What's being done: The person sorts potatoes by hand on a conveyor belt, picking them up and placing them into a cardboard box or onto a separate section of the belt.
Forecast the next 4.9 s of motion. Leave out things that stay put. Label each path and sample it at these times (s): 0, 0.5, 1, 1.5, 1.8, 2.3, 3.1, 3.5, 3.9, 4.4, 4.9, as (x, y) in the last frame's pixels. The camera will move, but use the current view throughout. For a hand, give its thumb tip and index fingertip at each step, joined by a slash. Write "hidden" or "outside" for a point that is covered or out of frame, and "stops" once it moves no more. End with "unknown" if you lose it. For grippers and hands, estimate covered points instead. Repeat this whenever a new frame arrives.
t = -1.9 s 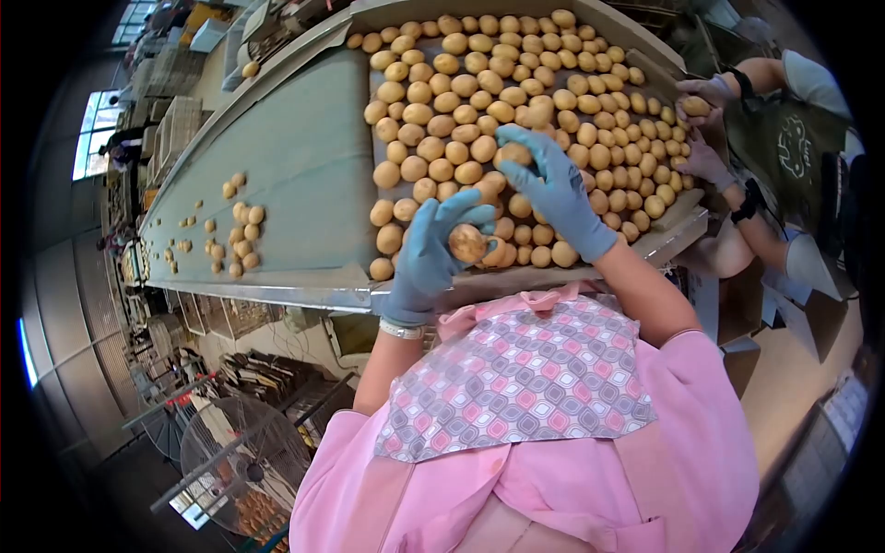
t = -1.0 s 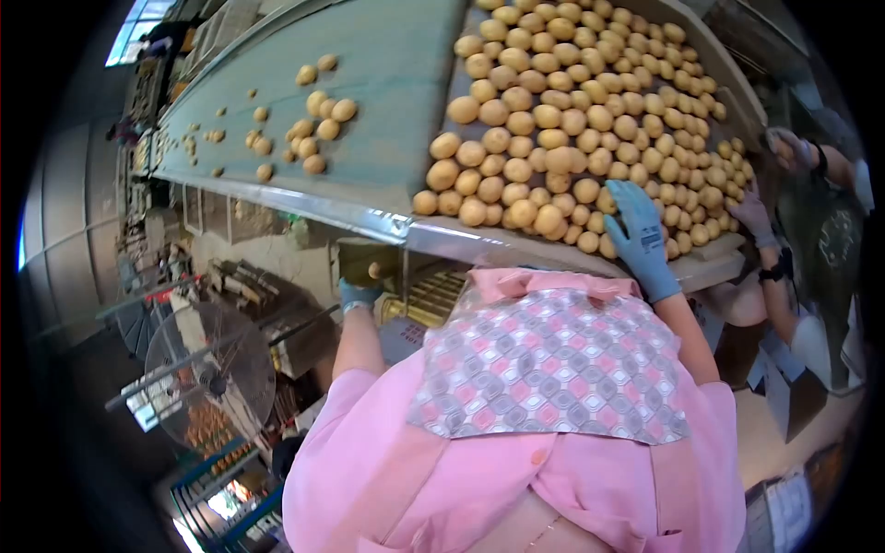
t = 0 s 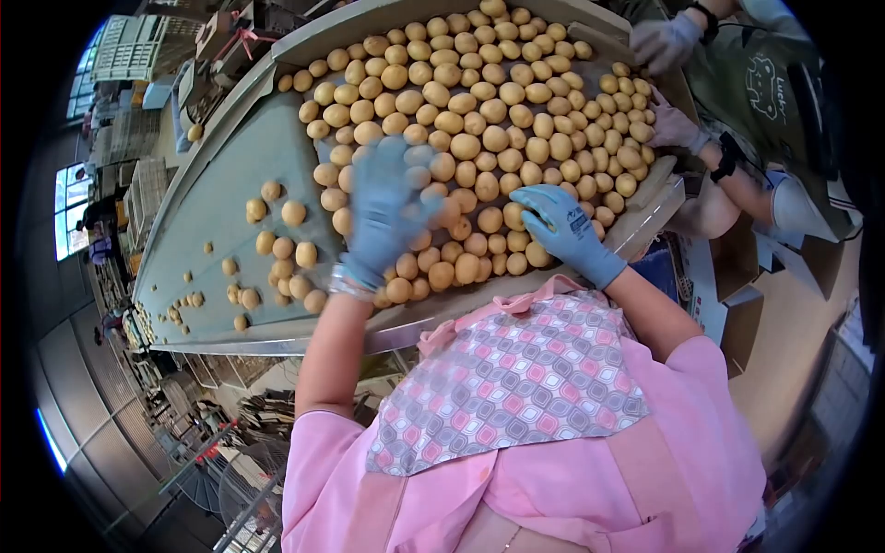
yellow potato: hidden hidden (466, 70) (455, 178) hidden hidden hidden hidden hidden hidden hidden
left hand: (428, 199)/(420, 163) (357, 181)/(349, 152) (386, 230)/(377, 210) (389, 230)/(385, 210) (389, 231)/(385, 210) (374, 229)/(357, 203) (386, 238)/(372, 209) (357, 235)/(338, 208) (358, 238)/(330, 213) (328, 153)/(322, 135) (358, 134)/(351, 104)
right hand: (522, 217)/(514, 200) (471, 142)/(464, 125) (457, 94)/(451, 82) (459, 168)/(447, 144) (463, 79)/(463, 45) (443, 189)/(434, 148) (482, 260)/(473, 251) (485, 265)/(460, 239) (432, 240)/(416, 209) (440, 207)/(427, 181) (447, 203)/(431, 177)

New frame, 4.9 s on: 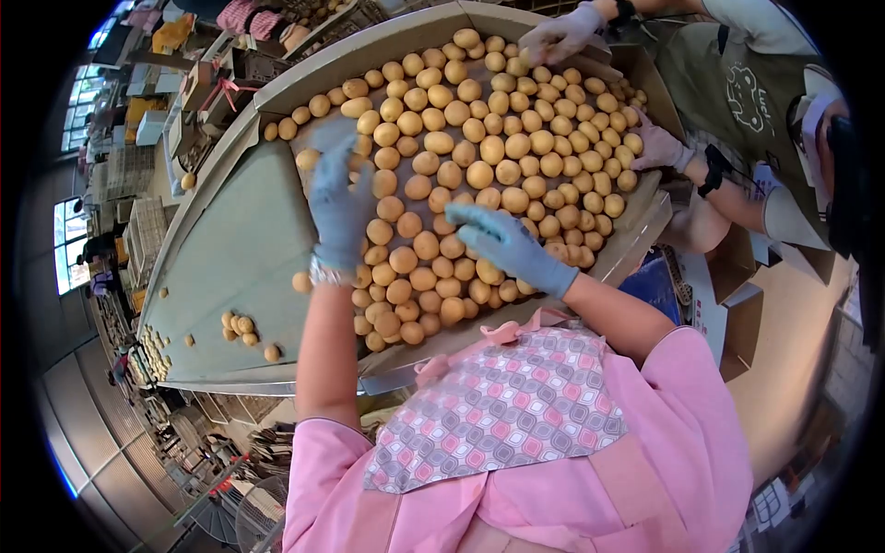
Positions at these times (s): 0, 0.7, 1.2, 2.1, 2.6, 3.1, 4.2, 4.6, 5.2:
left hand: (374, 177)/(365, 149) (351, 272)/(334, 251) (360, 200)/(341, 183) (375, 286)/(361, 269) (372, 284)/(360, 267) (368, 286)/(360, 270) (361, 289)/(345, 274) (361, 294)/(332, 270) (354, 291)/(311, 267)
right hand: (462, 238)/(445, 214) (402, 237)/(381, 215) (471, 238)/(453, 223) (405, 169)/(398, 153) (387, 151)/(379, 151) (267, 143)/(262, 141) (390, 250)/(355, 227) (397, 279)/(367, 245) (373, 206)/(378, 211)

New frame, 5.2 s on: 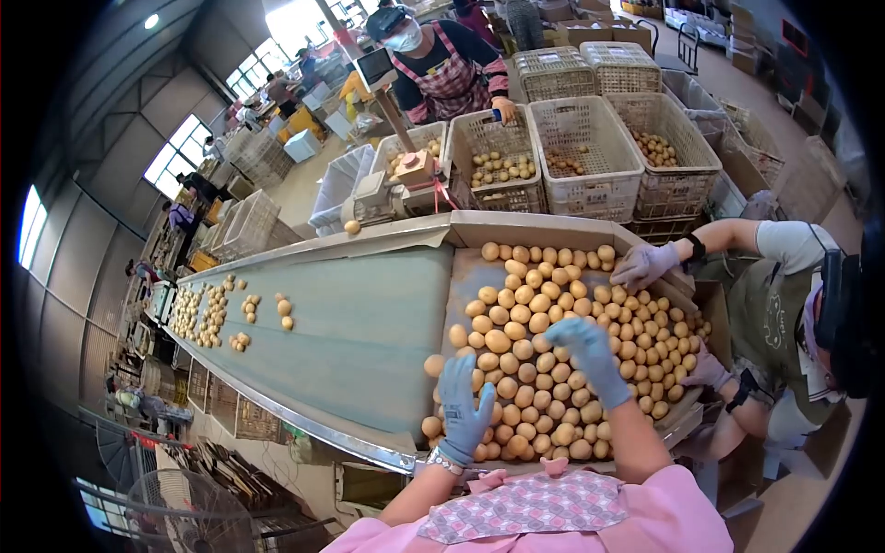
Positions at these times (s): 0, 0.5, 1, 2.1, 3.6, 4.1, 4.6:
tan potato: hidden hidden hidden hidden (420, 370) (413, 367) (300, 484)
left hand: (492, 388)/(475, 358) (507, 405)/(507, 390) (485, 385)/(474, 360) (490, 389)/(486, 370) (429, 381)/(420, 351) (381, 363)/(403, 344) (293, 474)/(297, 469)
right hand: (557, 342)/(553, 347) (610, 396)/(566, 396) (523, 427)/(517, 397) (503, 258)/(515, 244) (475, 434)/(463, 402) (537, 420)/(531, 392) (517, 442)/(513, 415)

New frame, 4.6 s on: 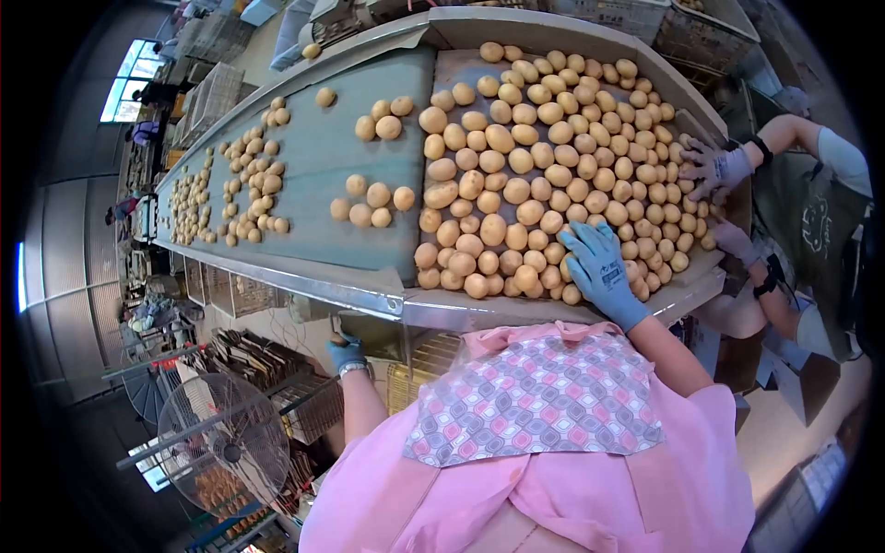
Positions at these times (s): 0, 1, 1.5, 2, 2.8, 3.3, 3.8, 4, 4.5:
yellow potato: hidden hidden (427, 182) outside hidden hidden hidden hidden hidden
left hand: (329, 329)/(332, 322) (455, 202)/(454, 181) (421, 198)/(417, 160) (320, 1)/outside (392, 192)/(392, 151) (340, 164)/(326, 135) (311, 223)/(310, 196) (277, 211)/(265, 192) (341, 215)/(327, 177)
right hand: (570, 261)/(566, 234) (503, 183)/(506, 168) (615, 86)/(602, 72) (565, 246)/(562, 223) (583, 270)/(578, 253) (519, 248)/(511, 205) (575, 235)/(570, 201) (568, 233)/(567, 204) (528, 219)/(520, 182)

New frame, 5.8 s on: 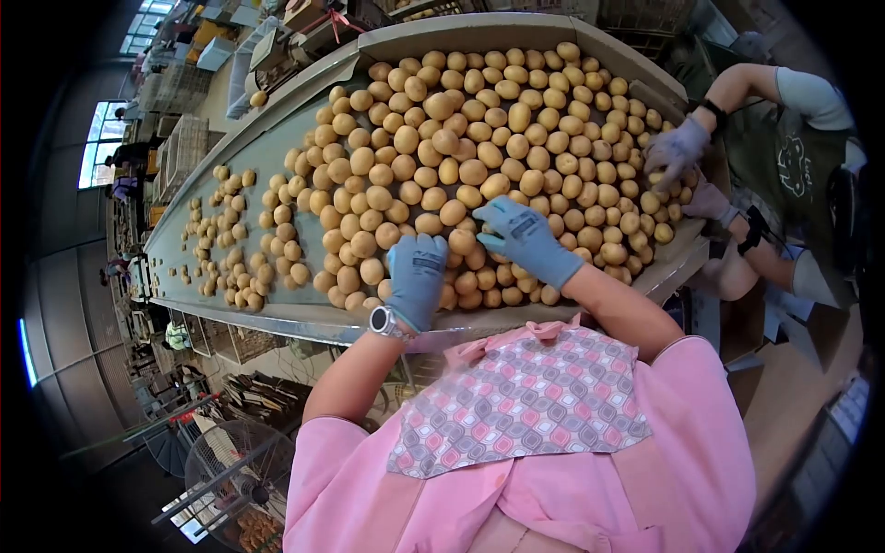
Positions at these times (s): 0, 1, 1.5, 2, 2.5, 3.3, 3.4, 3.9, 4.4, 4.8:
cardboard box of potatoes: (709, 169) (709, 169) (709, 169) (709, 169) (709, 169) (709, 169) (709, 169) (702, 184) (667, 284) (631, 392)
yellow potato: hidden hidden (523, 111) (537, 112) (521, 194) hidden hidden hidden hidden hidden
left hand: (432, 260)/(436, 250) (369, 219)/(361, 182) (394, 229)/(375, 190) (300, 205)/(281, 184) (325, 201)/(321, 184) (488, 309)/(500, 278) (491, 322)/(506, 294) (502, 339)/(516, 320) (497, 342)/(500, 336) (502, 342)/(507, 333)
right hand: (483, 234)/(481, 218) (551, 60)/(542, 82) (521, 122)/(527, 107) (552, 109)/(537, 100) (541, 171)/(506, 178) (728, 180)/(723, 157) (723, 258)/(726, 244) (677, 238)/(675, 240) (644, 358)/(640, 358) (632, 453)/(633, 453)

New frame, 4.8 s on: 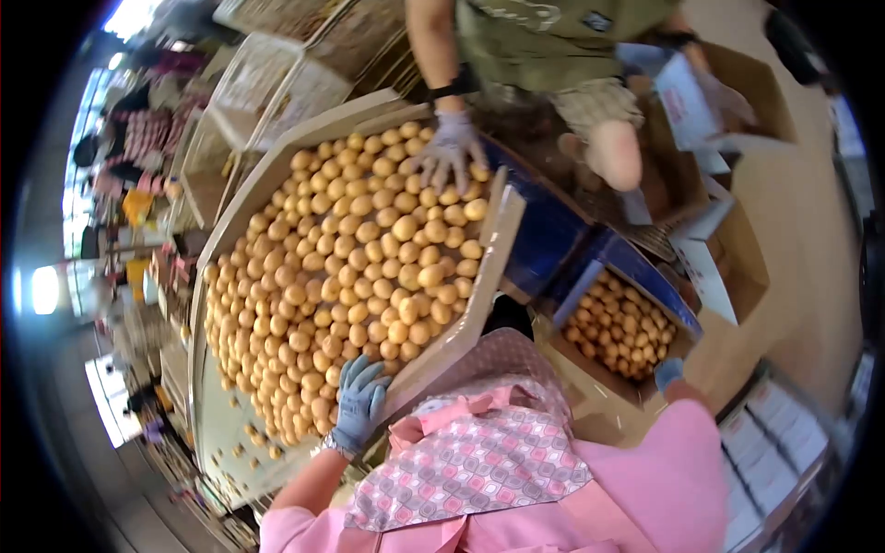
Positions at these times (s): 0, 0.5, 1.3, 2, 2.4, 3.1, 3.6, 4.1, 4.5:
cardboard box of potatoes: (618, 328) (561, 360) stops
left hand: (384, 389)/(389, 379) (322, 384)/(307, 369) (279, 291)/(262, 268) (236, 420)/(223, 411) (303, 431)/(286, 411) (306, 413)/(289, 398) (262, 417)/(257, 414) (282, 433)/(262, 416) (241, 415)/(231, 406)
right hand: (659, 377)/(660, 375) (455, 295)/(444, 286) (292, 278)/(284, 248) (237, 423)/(234, 417) (246, 256)/(247, 234) (232, 342)/(228, 330) (230, 427)/(218, 416) (341, 376)/(328, 364) (365, 367)/(352, 358)

